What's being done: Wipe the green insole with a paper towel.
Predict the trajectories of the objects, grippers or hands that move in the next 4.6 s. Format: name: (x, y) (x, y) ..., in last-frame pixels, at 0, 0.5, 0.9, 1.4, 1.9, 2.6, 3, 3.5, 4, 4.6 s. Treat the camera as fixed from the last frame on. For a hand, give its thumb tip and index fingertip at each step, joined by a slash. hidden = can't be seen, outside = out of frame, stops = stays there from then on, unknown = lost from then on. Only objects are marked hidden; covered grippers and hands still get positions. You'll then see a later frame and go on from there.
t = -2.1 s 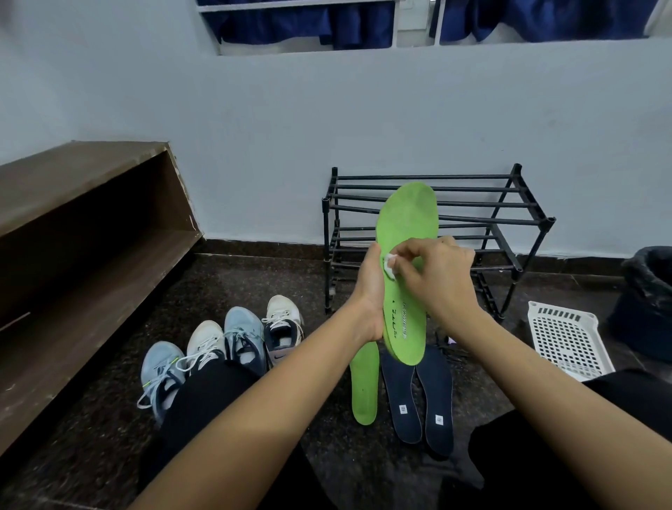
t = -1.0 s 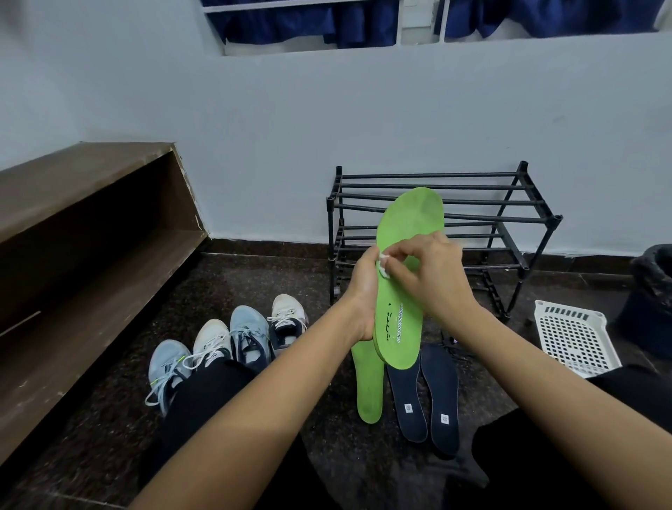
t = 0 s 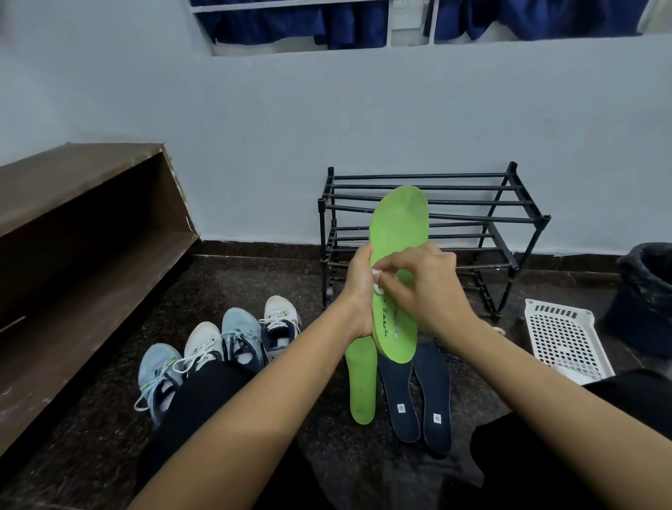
green insole: (397, 273) (402, 275) (383, 268) (394, 278) (374, 269) (363, 260) (382, 271) (364, 265) (392, 273) (385, 269)
white paper towel wad: (377, 281) (391, 270) (370, 292) (387, 272) (365, 296) (358, 287) (383, 258) (359, 292) (395, 256) (386, 264)
left hand: (376, 246)/(409, 265) (381, 250)/(414, 267) (359, 249)/(378, 258) (373, 248)/(406, 264) (353, 238)/(385, 255) (339, 224)/(380, 242) (361, 233)/(400, 251) (341, 228)/(380, 247) (371, 232)/(412, 251) (363, 230)/(405, 247)
right hand: (373, 271)/(371, 266) (387, 259)/(389, 257) (366, 283)/(364, 279) (384, 259)/(384, 258) (363, 286)/(363, 283) (356, 277)/(352, 274) (383, 245)/(382, 243) (358, 284)/(357, 282) (397, 244)/(398, 244) (390, 249)/(391, 250)

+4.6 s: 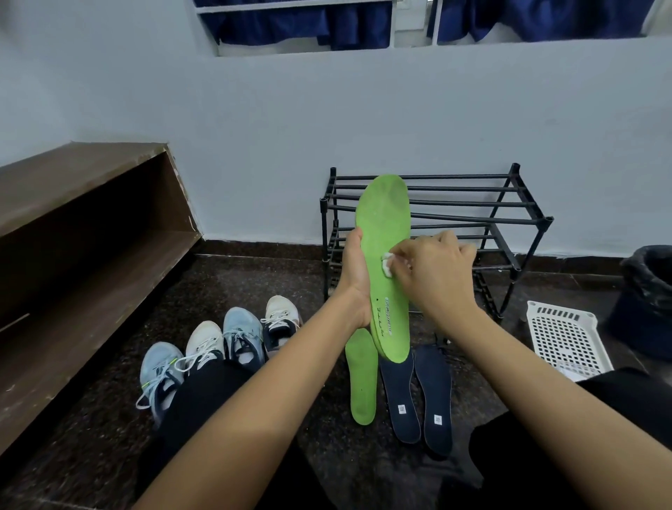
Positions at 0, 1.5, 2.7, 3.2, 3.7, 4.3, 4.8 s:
green insole: (386, 269) (372, 270) (392, 283) (387, 278) (400, 287) (382, 278) (401, 290)
white paper towel wad: (387, 264) (355, 283) (375, 274) (366, 277) (385, 259) (363, 287) (382, 264)
left hand: (365, 230)/(406, 247) (350, 230)/(389, 253) (371, 240)/(406, 262) (366, 242)/(395, 258) (380, 249)/(410, 266) (358, 244)/(383, 258) (377, 257)/(402, 266)
right hand: (392, 250)/(393, 250) (356, 276)/(352, 266) (375, 266)/(373, 263) (371, 273)/(363, 265) (386, 251)/(381, 248) (363, 282)/(357, 275) (382, 260)/(375, 253)

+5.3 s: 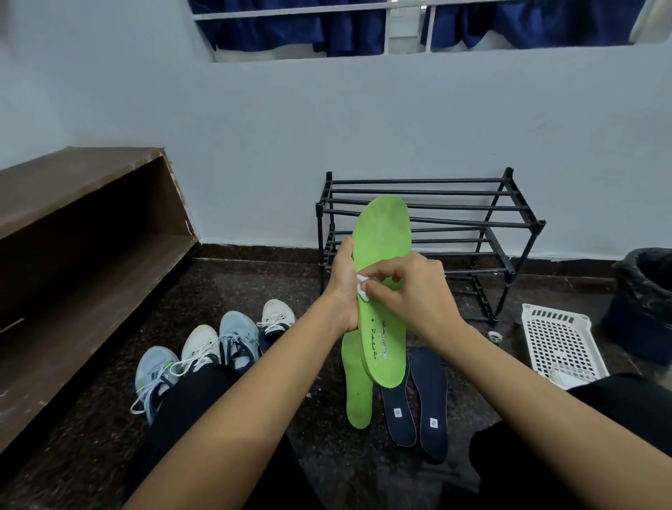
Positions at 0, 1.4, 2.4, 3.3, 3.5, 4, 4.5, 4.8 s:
green insole: (381, 291) (378, 299) (381, 296) (379, 301) (384, 304) (381, 298) (393, 320) (381, 307)
white paper towel wad: (362, 287) (356, 294) (359, 289) (357, 287) (366, 277) (357, 274) (381, 259) (358, 276)
left hand: (355, 236)/(396, 258) (358, 246)/(381, 262) (367, 241)/(384, 263) (363, 246)/(382, 262) (366, 245)/(391, 264) (357, 241)/(382, 257) (376, 245)/(416, 273) (360, 237)/(383, 257)
right hand: (361, 281)/(355, 276) (358, 291)/(349, 283) (361, 284)/(354, 280) (361, 283)/(350, 279) (366, 271)/(359, 270) (365, 270)/(353, 266) (382, 252)/(376, 249) (360, 272)/(351, 267)

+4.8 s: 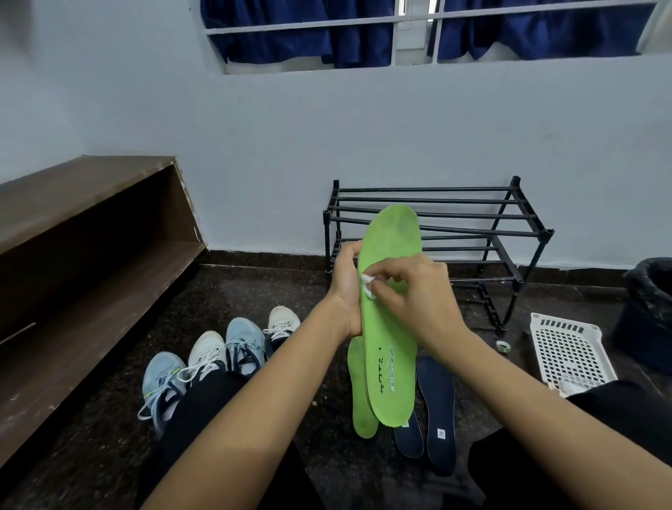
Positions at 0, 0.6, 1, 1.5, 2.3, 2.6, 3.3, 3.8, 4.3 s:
green insole: (390, 315) (406, 337) (386, 318) (394, 335) (392, 333) (372, 307) (372, 313) (393, 331) (373, 308)
white paper towel wad: (368, 285) (392, 273) (364, 295) (376, 277) (382, 285) (362, 303) (364, 303) (388, 282) (366, 299)
left hand: (369, 246)/(392, 266) (394, 264)/(419, 288) (364, 251)/(383, 272) (377, 259)/(408, 285) (375, 258)/(406, 278) (352, 241)/(379, 261) (355, 244)/(374, 263) (379, 257)/(403, 278) (354, 242)/(380, 261)
right hand: (369, 281)/(360, 275) (393, 269)/(387, 264) (370, 290)/(358, 285) (378, 273)/(370, 270) (382, 278)/(375, 275) (365, 296)/(356, 293) (365, 297)/(356, 294) (393, 272)/(382, 271) (366, 290)/(360, 288)

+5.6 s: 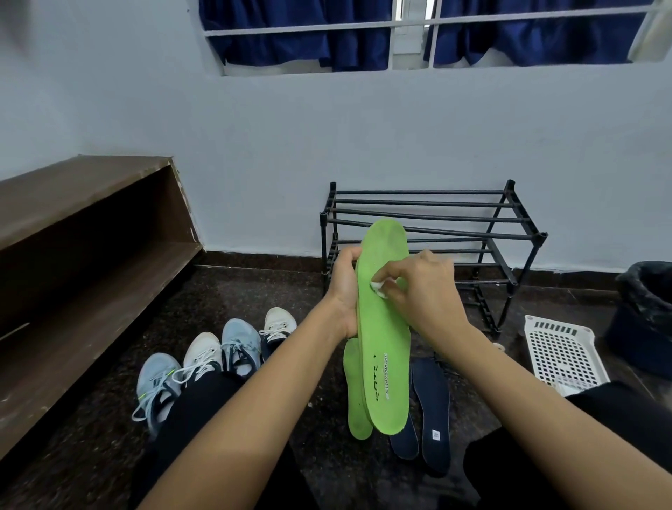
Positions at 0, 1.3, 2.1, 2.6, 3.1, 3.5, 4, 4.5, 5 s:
green insole: (383, 325) (382, 333) (382, 332) (381, 333) (396, 353) (386, 340) (396, 346) (395, 353) (386, 337)
white paper towel wad: (378, 288) (389, 282) (382, 284) (364, 303) (393, 281) (370, 307) (383, 289) (396, 281) (370, 305)
left hand: (367, 252)/(393, 273) (373, 247)/(404, 272) (365, 250)/(395, 270) (362, 252)/(385, 272) (382, 264)/(414, 288) (369, 256)/(394, 277) (379, 259)/(406, 281) (389, 262)/(420, 285) (369, 250)/(391, 269)
right hand: (378, 284)/(374, 283) (393, 272)/(385, 272) (384, 279)/(378, 278) (366, 297)/(358, 295) (394, 278)/(388, 275) (372, 300)/(365, 301) (387, 286)/(378, 283) (397, 275)/(391, 272) (374, 302)/(365, 297)

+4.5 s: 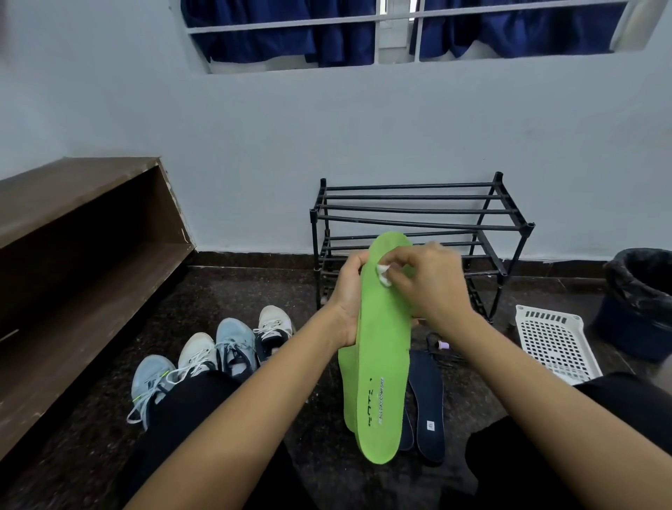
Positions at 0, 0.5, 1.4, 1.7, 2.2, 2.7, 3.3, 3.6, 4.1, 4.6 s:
green insole: (383, 345) (375, 330) (374, 332) (384, 340) (377, 332) (393, 348) (373, 340) (383, 352) (372, 341) (383, 351)
white paper towel wad: (383, 274) (358, 299) (355, 295) (380, 266) (354, 289) (393, 249) (354, 287) (393, 250) (356, 288) (391, 257)
left hand: (376, 255)/(407, 278) (356, 244)/(378, 263) (356, 246)/(378, 267) (371, 251)/(403, 272) (360, 249)/(373, 266) (384, 251)/(419, 265) (356, 250)/(382, 269) (381, 258)/(414, 280) (356, 253)/(373, 271) (375, 255)/(407, 275)
right hand: (384, 268)/(378, 265) (361, 296)/(352, 291) (358, 291)/(349, 286) (382, 260)/(378, 258) (358, 287)/(349, 281) (391, 243)/(388, 240) (357, 280)/(349, 277) (393, 244)/(390, 242) (357, 282)/(350, 280) (390, 249)/(387, 250)

